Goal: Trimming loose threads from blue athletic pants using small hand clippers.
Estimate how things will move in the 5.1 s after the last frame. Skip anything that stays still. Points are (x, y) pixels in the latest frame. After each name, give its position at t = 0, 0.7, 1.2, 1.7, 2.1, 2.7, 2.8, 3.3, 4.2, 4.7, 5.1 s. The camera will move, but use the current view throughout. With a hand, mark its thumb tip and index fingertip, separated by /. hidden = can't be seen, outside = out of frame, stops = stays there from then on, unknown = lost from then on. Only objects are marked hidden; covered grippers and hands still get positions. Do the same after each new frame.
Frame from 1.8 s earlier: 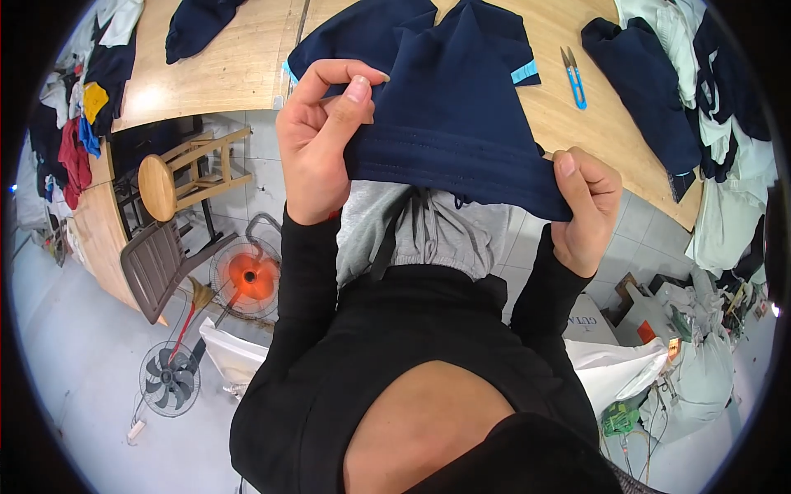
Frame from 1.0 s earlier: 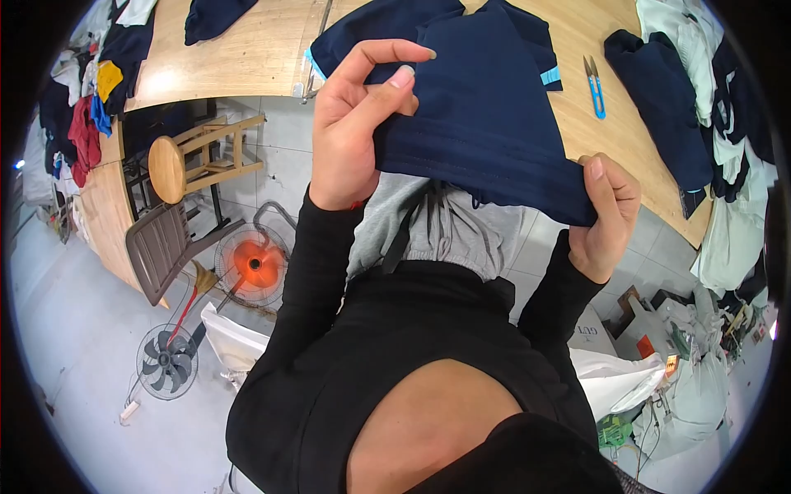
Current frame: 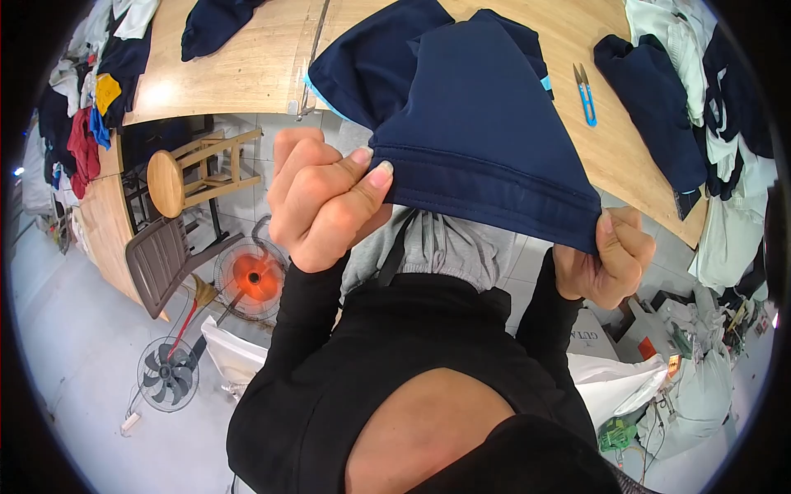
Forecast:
navy blue athletic pants: (460, 117) (463, 113) (466, 113) (470, 99) (459, 117) (440, 93) (443, 92) (446, 93) (426, 80) (433, 87) (433, 89)
left hand: (393, 169)/(382, 172) (388, 168)/(381, 171) (384, 165)/(377, 174) (359, 105)/(344, 77) (366, 170)/(375, 158) (240, 140)/(316, 76) (238, 140)/(320, 75) (238, 136)/(324, 76) (491, 186)/(469, 72) (445, 165)/(405, 54) (444, 185)/(404, 71)
right hand: (564, 206)/(605, 219) (558, 199)/(604, 219) (553, 203)/(606, 218) (627, 140)/(641, 147) (588, 147)/(570, 125) (595, 151)/(581, 143) (596, 153)/(583, 144) (593, 159)/(584, 140) (490, 154)/(524, 83) (500, 154)/(518, 151) (511, 163)/(535, 177)

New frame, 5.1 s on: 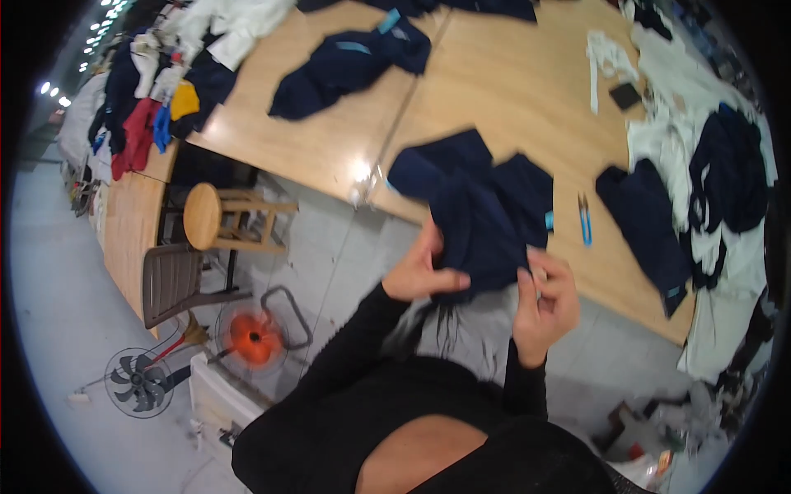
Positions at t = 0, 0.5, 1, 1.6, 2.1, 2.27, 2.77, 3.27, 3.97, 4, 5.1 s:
navy blue athletic pants: (472, 210) (478, 225) (475, 217) (480, 213) (480, 212) (480, 209) (481, 211) (463, 197) (460, 200) (458, 199) (475, 168)
left hand: (468, 282)/(452, 191) (452, 285)/(449, 190) (452, 271)/(460, 185) (463, 252)/(460, 247) (474, 230)/(472, 235) (491, 270)/(486, 255) (473, 268)/(477, 256) (418, 226)/(429, 197) (420, 245)/(422, 231) (417, 245)/(417, 233) (372, 187)/(385, 164)
right hand: (518, 269)/(535, 279) (523, 262)/(535, 261) (488, 278)/(498, 262) (541, 239)/(541, 232) (506, 258)/(514, 254) (511, 249)/(512, 269) (529, 243)/(520, 267) (477, 239)/(492, 236) (454, 251)/(454, 235) (457, 248)/(459, 233) (525, 223)/(531, 213)

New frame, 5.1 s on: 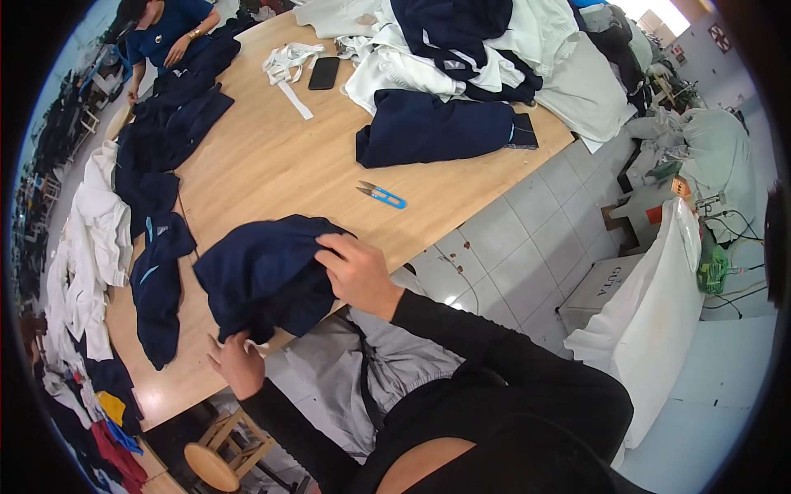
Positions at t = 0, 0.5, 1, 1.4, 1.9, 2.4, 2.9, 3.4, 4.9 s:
navy blue athletic pants: (272, 274) (290, 271) (296, 280) (292, 292) (293, 293) (298, 291) (299, 294) (304, 294) (197, 215)
left hand: (247, 352)/(237, 330) (319, 331)/(329, 321) (292, 336)/(287, 323) (295, 354)/(282, 331) (301, 351)/(277, 335) (313, 362)/(295, 351) (301, 366)/(289, 360) (311, 378)/(299, 365) (188, 409)/(159, 386)
right hand: (330, 270)/(322, 261) (350, 277)/(334, 265) (367, 306)/(345, 284) (324, 332)/(292, 326) (333, 356)/(325, 361) (330, 300)/(326, 298) (336, 308)/(332, 306) (343, 286)/(341, 281) (382, 158)/(355, 143)

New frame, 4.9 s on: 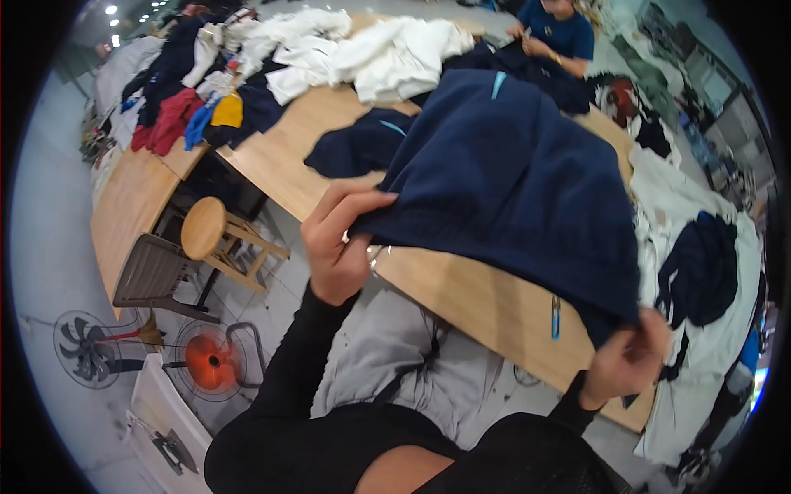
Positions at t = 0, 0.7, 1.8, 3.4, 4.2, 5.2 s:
navy blue athletic pants: (513, 185) (464, 271) stops
left hand: (361, 233)/(390, 201) (493, 360)/(532, 375) (339, 436)/(384, 447) (350, 465)/(358, 469) outside outside
right hand: (629, 326)/(640, 311) (491, 349)/(516, 322) (472, 349)/(506, 313) stops

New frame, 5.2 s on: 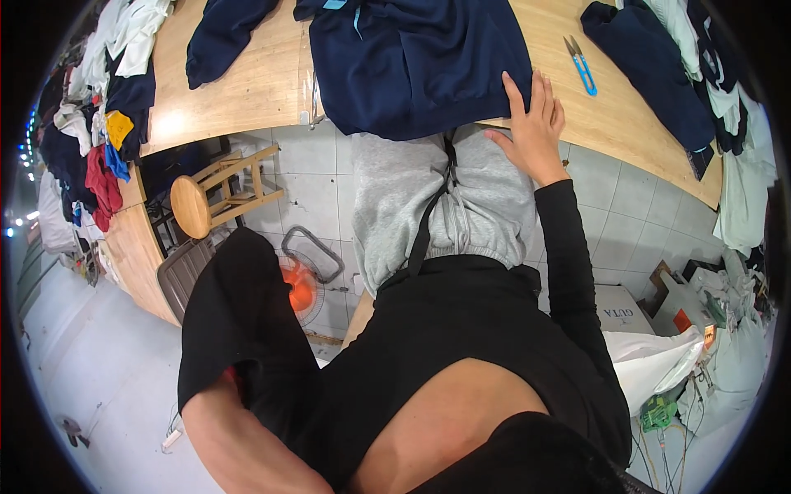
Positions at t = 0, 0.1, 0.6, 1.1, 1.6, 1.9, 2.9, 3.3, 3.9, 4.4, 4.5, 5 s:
navy blue athletic pants: (420, 62) (420, 62) (420, 62) (420, 62) (420, 62) (420, 62) (420, 62) (420, 62) (420, 62) (424, 31) (423, 31) (407, 47)
left hand: outside outside (296, 480)/(312, 476) outside/(305, 486) (289, 480)/(305, 472) (293, 474)/(310, 465) (474, 127)/(490, 121) (476, 148)/(481, 149) (461, 136)/(459, 134) outside outside (450, 137)/(449, 138)

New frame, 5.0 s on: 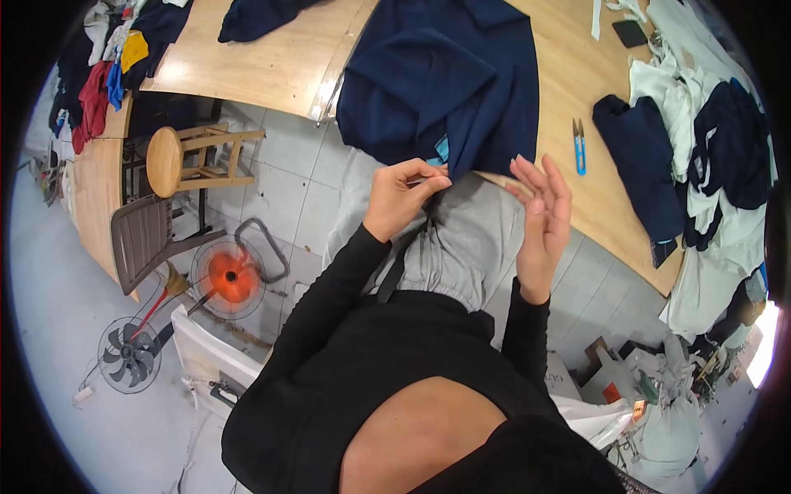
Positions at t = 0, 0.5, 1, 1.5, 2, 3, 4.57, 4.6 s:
navy blue athletic pants: (440, 84) (440, 107) (444, 109) (446, 102) (446, 94) (434, 117) (448, 91) (448, 92)
blue thread clippers: (578, 147) (578, 147) (578, 147) (578, 147) (578, 147) (578, 147) (566, 174) (564, 178)
left hand: (444, 178)/(442, 178) (417, 171)/(421, 175) (444, 172)/(442, 179) (400, 135)/(386, 116) (398, 132)/(394, 116) (304, 114)/(331, 105) (443, 135)/(460, 113) (444, 139)/(459, 114)
right hand: (536, 194)/(546, 155) (479, 197)/(487, 179) (493, 183)/(494, 169) (492, 187)/(494, 171) (496, 192)/(496, 180) (564, 187)/(572, 169) (569, 187)/(574, 174) (567, 190)/(572, 178)

